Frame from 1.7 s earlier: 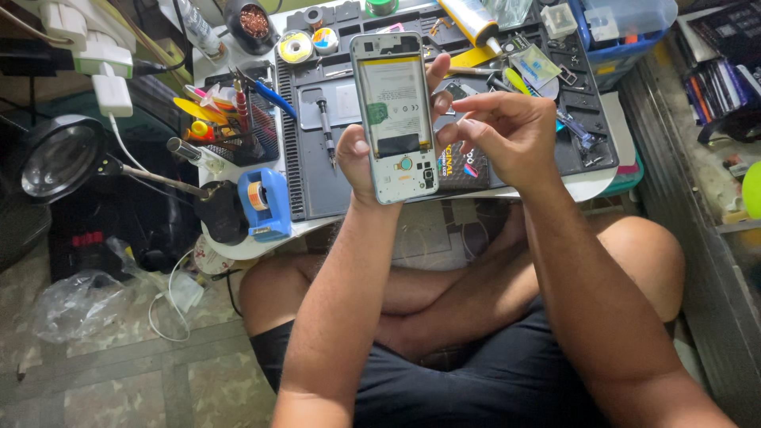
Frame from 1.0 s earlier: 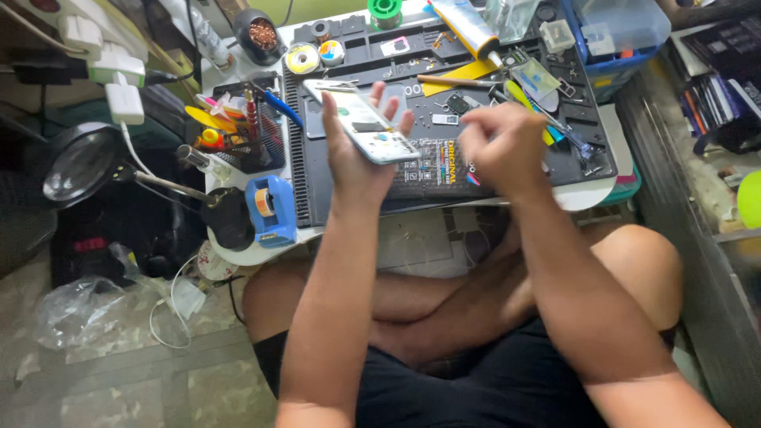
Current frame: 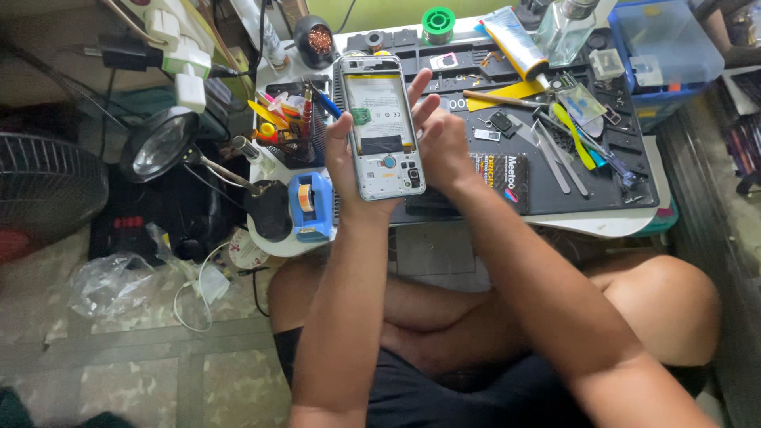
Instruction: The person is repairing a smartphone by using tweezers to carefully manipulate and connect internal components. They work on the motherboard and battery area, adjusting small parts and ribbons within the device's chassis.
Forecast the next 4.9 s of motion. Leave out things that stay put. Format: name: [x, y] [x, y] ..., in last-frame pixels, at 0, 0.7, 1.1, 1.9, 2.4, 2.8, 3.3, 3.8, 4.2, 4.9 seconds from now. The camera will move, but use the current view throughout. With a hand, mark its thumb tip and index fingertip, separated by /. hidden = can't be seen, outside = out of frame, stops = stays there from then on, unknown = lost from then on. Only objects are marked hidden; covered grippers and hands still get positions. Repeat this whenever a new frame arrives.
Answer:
smartphone body with battery: [383, 125] [423, 129] [409, 134] stops
silver phone midframe: [384, 128] [423, 132] [410, 137] stops
black and silver precision screwdriver: hidden [548, 142] [514, 164] [498, 160] [499, 158] [505, 157] [504, 155] [542, 121] [533, 97] [523, 84]
left hand: [350, 113]/[398, 68] [394, 127]/[425, 93] [379, 136]/[414, 108] [387, 135]/[413, 111] [388, 133]/[419, 115] [391, 133]/[418, 115] [391, 133]/[416, 115] [386, 134]/[407, 114] [389, 134]/[414, 115] [393, 133]/[413, 116]
right hand: [419, 116]/[422, 125] [497, 155]/[509, 149] [473, 173]/[491, 163] [472, 171]/[484, 159] [470, 170]/[488, 154] [474, 167]/[488, 151] [472, 167]/[490, 148] [524, 120]/[548, 101] [518, 92]/[550, 65] [515, 78]/[544, 49]

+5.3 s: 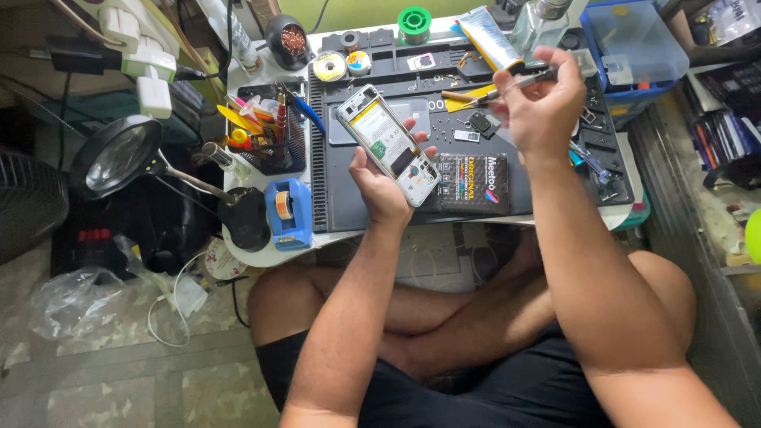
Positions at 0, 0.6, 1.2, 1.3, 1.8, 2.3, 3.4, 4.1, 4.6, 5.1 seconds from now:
smartphone body with battery: [388, 144] [390, 143] [404, 139] [409, 140] [415, 143] [401, 146] [399, 162] [404, 138] [485, 163] [441, 165]
silver phone midframe: [390, 146] [393, 145] [407, 139] [412, 139] [425, 139] [438, 110] [359, 158] stops
black and silver precision screwdriver: [526, 80] [529, 184] hidden hidden hidden hidden hidden hidden hidden hidden
left hand: [360, 151]/[386, 116] [367, 144]/[384, 116] [383, 134]/[371, 110] [394, 133]/[368, 109] [414, 133]/[370, 106] [381, 134]/[378, 110] [382, 170]/[381, 130] [402, 148]/[388, 114] [375, 154]/[446, 145] [461, 166]/[432, 133]
right hand: [502, 72]/[536, 53] [510, 168]/[515, 133] [436, 191]/[437, 158] [445, 191]/[436, 160] [467, 191]/[442, 153] [480, 150]/[467, 122] [432, 135]/[418, 137] [450, 160]/[461, 129] [510, 103]/[525, 80] [469, 141]/[477, 125]

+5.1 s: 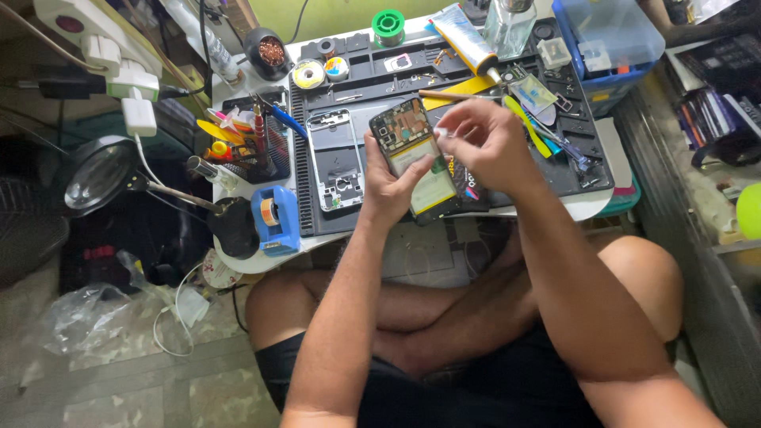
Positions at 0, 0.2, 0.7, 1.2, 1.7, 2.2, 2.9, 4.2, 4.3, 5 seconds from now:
smartphone body with battery: [415, 160] [416, 163] [416, 170] [418, 170] [422, 176] [419, 178] [413, 147] [413, 152] [413, 152] [426, 154]
left hand: [434, 161]/[403, 130] [432, 160]/[399, 125] [428, 165]/[388, 103] [423, 167]/[395, 108] [417, 157]/[399, 130] [420, 160]/[398, 130] [358, 144]/[369, 105] [408, 157]/[411, 118] [410, 158]/[411, 116] [414, 164]/[395, 101]
right hand: [440, 135]/[446, 119] [431, 146]/[430, 134] [425, 148]/[426, 141] [435, 140]/[437, 134] [427, 157]/[432, 150] [425, 158]/[429, 149] [422, 196]/[429, 127] [423, 200]/[417, 113] [421, 198]/[416, 108] [418, 192]/[396, 113]

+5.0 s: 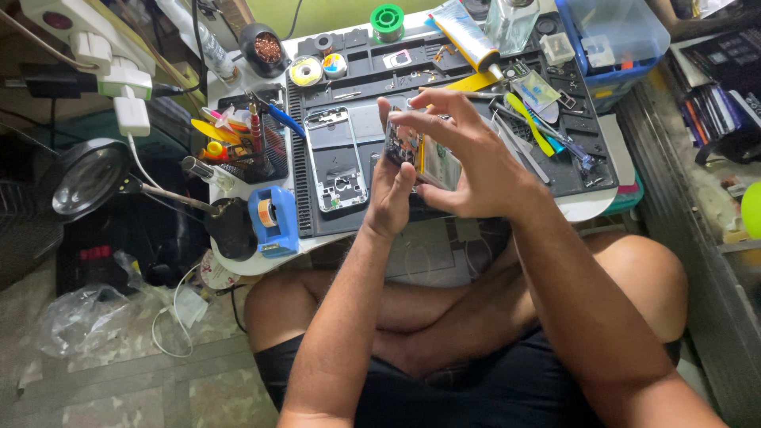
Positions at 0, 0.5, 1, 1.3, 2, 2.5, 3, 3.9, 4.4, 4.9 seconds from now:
smartphone body with battery: [426, 155] [422, 154] [415, 189] stops
left hand: [414, 165]/[394, 100] [401, 173]/[385, 100] [381, 152]/[415, 114] [383, 157]/[419, 120] [388, 159]/[427, 138] [385, 154]/[420, 124] [376, 148]/[415, 111] [386, 154]/[429, 129] [397, 160]/[439, 154] [389, 154]/[425, 118]
right hand: [418, 193]/[396, 113] [422, 183]/[406, 128] [424, 166]/[424, 132] [424, 171]/[417, 135] [426, 171]/[412, 133] [447, 165]/[428, 133] [448, 154]/[429, 132] [433, 159]/[413, 133] [434, 165]/[427, 145] [442, 155]/[416, 136]

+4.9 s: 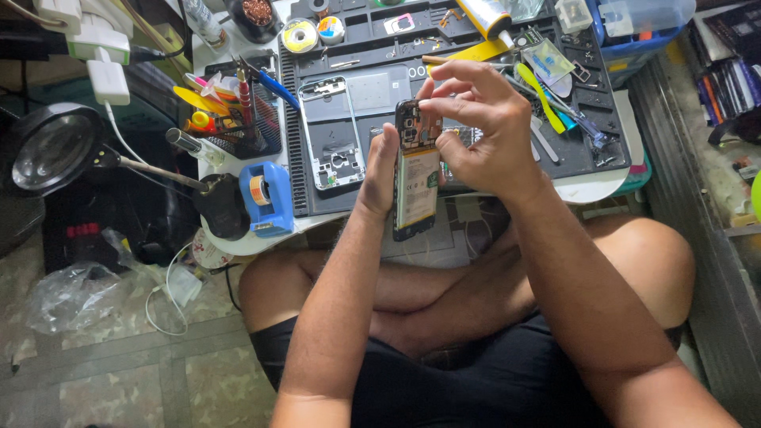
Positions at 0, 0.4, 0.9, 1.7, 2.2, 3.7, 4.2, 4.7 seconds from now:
smartphone body with battery: [416, 169] [418, 170] [416, 171] [417, 170] [419, 171] [423, 171] [429, 154] [445, 126]
left hand: [390, 126]/[429, 87] [394, 133]/[439, 148] [391, 126]/[443, 135] [388, 124]/[431, 87] [392, 125]/[437, 109] [402, 130]/[440, 108] [407, 136]/[433, 98] [456, 152]/[421, 90]
right hand: [447, 128]/[420, 106] [442, 132]/[431, 113] [448, 138]/[427, 122] [456, 120]/[439, 109] [448, 128]/[429, 116] [441, 109]/[438, 113] [447, 132]/[444, 81] [445, 152]/[424, 83]

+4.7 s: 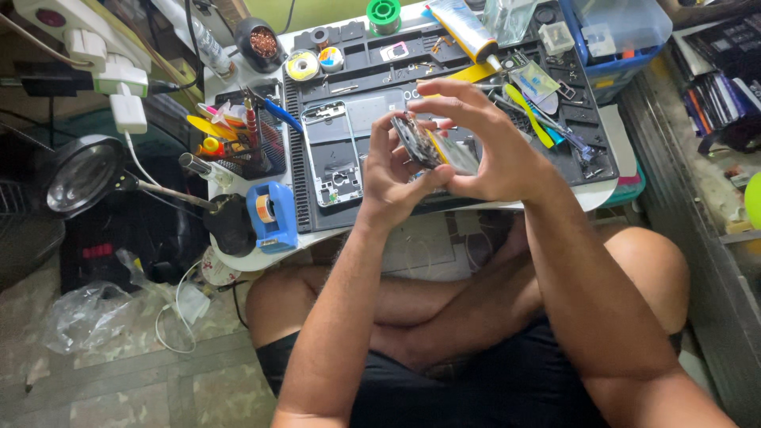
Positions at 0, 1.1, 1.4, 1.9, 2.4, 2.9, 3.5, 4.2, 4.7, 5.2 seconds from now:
smartphone body with battery: [434, 146] [403, 139] [403, 140] [420, 149] [415, 144] [416, 140] [422, 142] [411, 136] stops
metal tweezers: hidden hidden hidden hidden [494, 107] [474, 130] [479, 125] [488, 108] [486, 117] [487, 119]
left hand: [446, 170]/[412, 114] [444, 153]/[373, 127] [448, 157]/[374, 131] [460, 169]/[386, 135] [450, 164]/[384, 130] [450, 162]/[382, 127] [454, 158]/[404, 148] [429, 150]/[384, 145] [405, 148]/[385, 143] [406, 147]/[385, 138]
right hand: [435, 170]/[413, 109] [499, 123]/[491, 112] [501, 128]/[498, 113] [502, 124]/[496, 117] [480, 109]/[471, 102] [433, 150]/[435, 138] [450, 135]/[451, 135] [453, 127]/[458, 113] [440, 131]/[449, 120] [436, 129]/[449, 121]

